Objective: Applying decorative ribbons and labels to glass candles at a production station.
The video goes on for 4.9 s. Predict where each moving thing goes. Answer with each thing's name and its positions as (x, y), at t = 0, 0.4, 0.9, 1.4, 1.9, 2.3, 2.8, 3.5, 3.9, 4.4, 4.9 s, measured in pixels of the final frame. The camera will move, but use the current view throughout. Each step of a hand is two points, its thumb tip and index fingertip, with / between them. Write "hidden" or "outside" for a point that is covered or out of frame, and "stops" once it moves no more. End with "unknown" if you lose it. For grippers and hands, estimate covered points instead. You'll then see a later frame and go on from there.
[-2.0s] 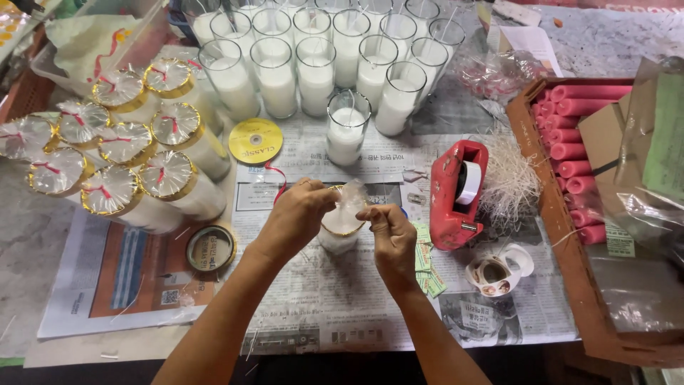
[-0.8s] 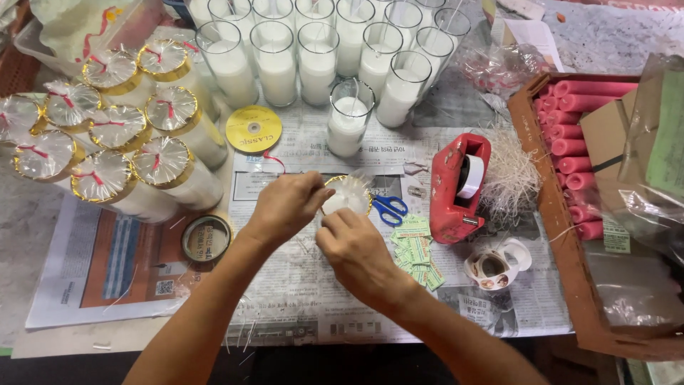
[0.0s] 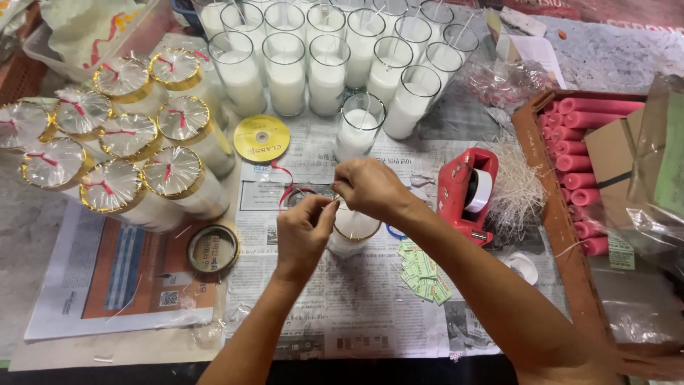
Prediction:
blue-handled scissors: (394, 230) (394, 230) (394, 230) (394, 230) (394, 230) (394, 230) (394, 230) (387, 217) (427, 245) (380, 252) (400, 243)
left hand: (335, 204)/(337, 205) (330, 206)/(333, 206) (325, 204)/(328, 205) (333, 229)/(335, 235) (337, 244)/(334, 251) (330, 217)/(331, 228) (364, 245)/(362, 252) (322, 203)/(321, 211) (337, 188)/(334, 192) (345, 223)/(342, 232) (321, 242)/(319, 247)
right hand: (335, 184)/(338, 192) (330, 178)/(329, 176) (336, 189)/(347, 194) (348, 179)/(349, 186) (363, 172)/(369, 176) (370, 164)/(371, 179) (353, 154)/(360, 166) (396, 226)/(396, 216) (447, 270)/(428, 243) (398, 262)/(370, 259) (406, 260)/(390, 247)

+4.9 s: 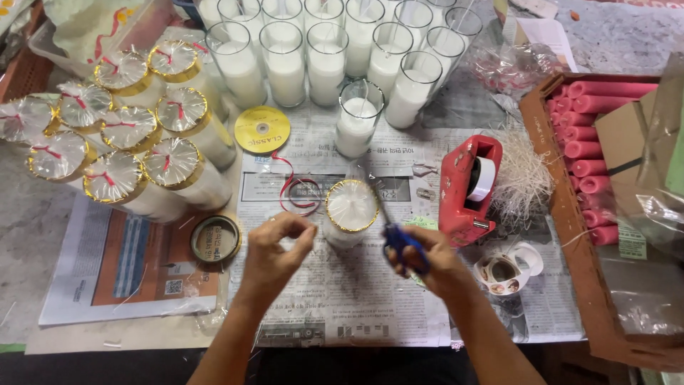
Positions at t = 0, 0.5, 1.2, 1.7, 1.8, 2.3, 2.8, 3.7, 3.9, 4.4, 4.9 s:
blue-handled scissors: (393, 231) (380, 188) (380, 199) stops
thin red ribbon: (291, 188) (291, 188) (279, 182) (248, 207) (258, 233) (315, 238) (346, 216) (280, 170) (275, 165) (335, 173) (340, 167)
left hand: (317, 231)/(315, 236) (246, 249)/(244, 248) (292, 197)/(282, 196) (283, 214)/(288, 215) (293, 224)/(301, 228) (332, 237)/(335, 234) (347, 218)/(348, 218) (346, 204)/(354, 213) (333, 193)/(340, 194) (340, 168)/(342, 155) (345, 197)/(341, 200)
right hand: (403, 249)/(389, 236) (387, 202)/(390, 199) (411, 253)/(414, 243) (344, 237)/(333, 227) (305, 249)/(298, 235) (361, 225)/(356, 224) (376, 216)/(375, 218) (347, 181)/(345, 184) (345, 191)/(347, 191) (347, 196)/(344, 195) (351, 191)/(350, 188)

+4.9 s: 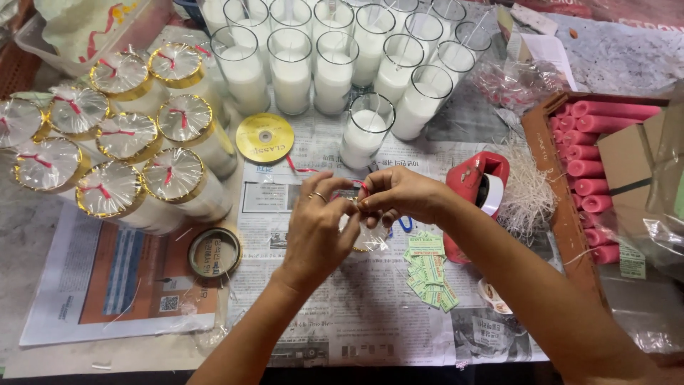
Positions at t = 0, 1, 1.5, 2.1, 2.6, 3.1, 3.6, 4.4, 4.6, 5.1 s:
blue-handled scissors: (405, 222) hidden hidden hidden (391, 228) (387, 289) (363, 248) (357, 238) stops
thin red ribbon: (361, 187) (356, 186) (340, 179) (311, 182) (339, 209) (328, 197) (324, 192) (319, 186) stops
left hand: (359, 214)/(355, 217) (358, 211)/(356, 214) (355, 223)/(352, 233) (373, 267)/(390, 182) (360, 219)/(341, 169) (342, 208)/(338, 211) stops
right hand: (362, 207)/(361, 204) (363, 200)/(359, 195) (361, 186)/(356, 188) (397, 214)/(394, 204) (387, 228)/(393, 214) (401, 307)/(380, 290) (377, 257)/(356, 254) (373, 246)/(352, 250) stops

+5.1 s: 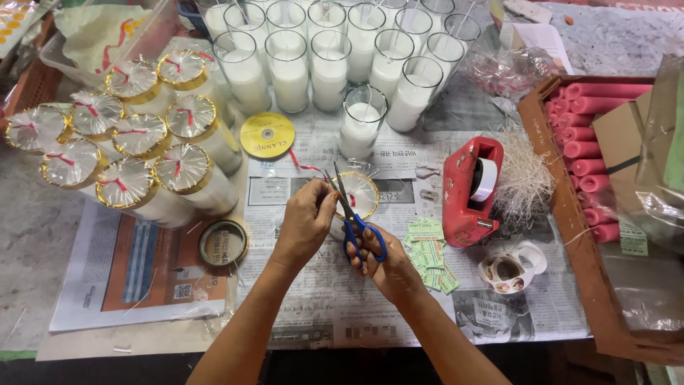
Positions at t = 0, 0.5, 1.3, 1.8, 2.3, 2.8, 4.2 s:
blue-handled scissors: (352, 219) (354, 225) (370, 221) (431, 236) (409, 221) (384, 201) (384, 195)
thin red ribbon: (315, 170) (314, 171) (316, 182) (295, 179) stops
left hand: (336, 193)/(334, 200) (334, 193)/(334, 202) (307, 188)/(311, 191) (355, 205)/(373, 173) (362, 188)/(357, 178) (364, 182)/(358, 180) (365, 179)/(360, 181)
right hand: (367, 227)/(348, 230) (369, 238)/(354, 237) (389, 237)/(366, 226) (447, 254)/(428, 243) (421, 251)/(418, 213) (398, 222)/(392, 194) (399, 214)/(390, 190)

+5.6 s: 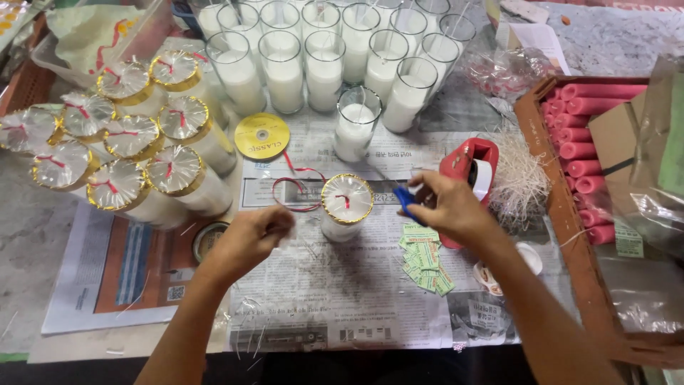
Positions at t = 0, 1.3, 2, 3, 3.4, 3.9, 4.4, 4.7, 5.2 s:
glass candle with cellophane and gold trim: (345, 207) (245, 247) (16, 181) hidden hidden hidden hidden hidden hidden
plain white glass candle: (356, 124) (356, 124) (356, 124) (359, 118) (353, 185) (349, 206) stops
blue-handled scissors: (400, 192) (378, 206) (378, 206) (378, 206) (378, 206) (392, 208) (426, 236) (388, 219) (381, 213)
left hand: (284, 234)/(295, 223) (265, 269)/(198, 218) (44, 185)/outside (375, 138)/(341, 106) (378, 213)/(339, 164) (366, 237)/(320, 181) (361, 190)/(356, 189) stops
right hand: (405, 216)/(404, 193) (403, 298)/(403, 280) (410, 303)/(409, 290) (403, 351)/(403, 336) (399, 258)/(396, 252) (396, 223)/(396, 209) (434, 266)/(437, 231) (402, 243)/(404, 213) (392, 235)/(393, 210)

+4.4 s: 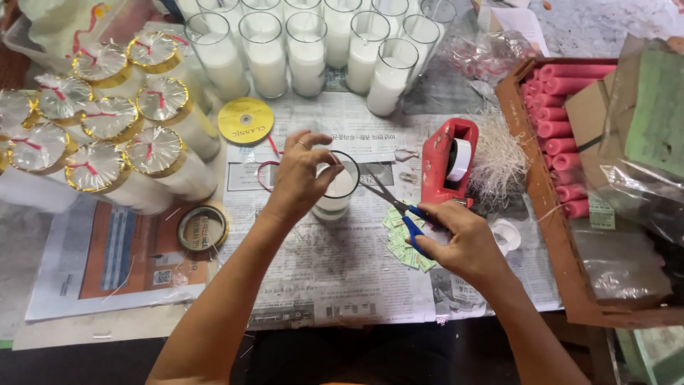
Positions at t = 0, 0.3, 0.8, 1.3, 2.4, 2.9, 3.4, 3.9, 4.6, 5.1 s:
blue-handled scissors: (404, 210) (368, 194) (361, 190) (371, 192) (366, 191) (362, 181) stops
roll of round stickers: (503, 236) (503, 236) (503, 236) (503, 236) (503, 236) (503, 236) (482, 247) (482, 244) (477, 238) (489, 223)
right hand: (412, 239)/(415, 205) (382, 218)/(384, 189) (372, 211)/(373, 187) (379, 210)/(375, 189) (367, 197)/(373, 194) (392, 235)/(390, 230) (496, 269)/(508, 253) (492, 264)/(501, 252) (490, 254)/(488, 250) (507, 265)/(502, 260)

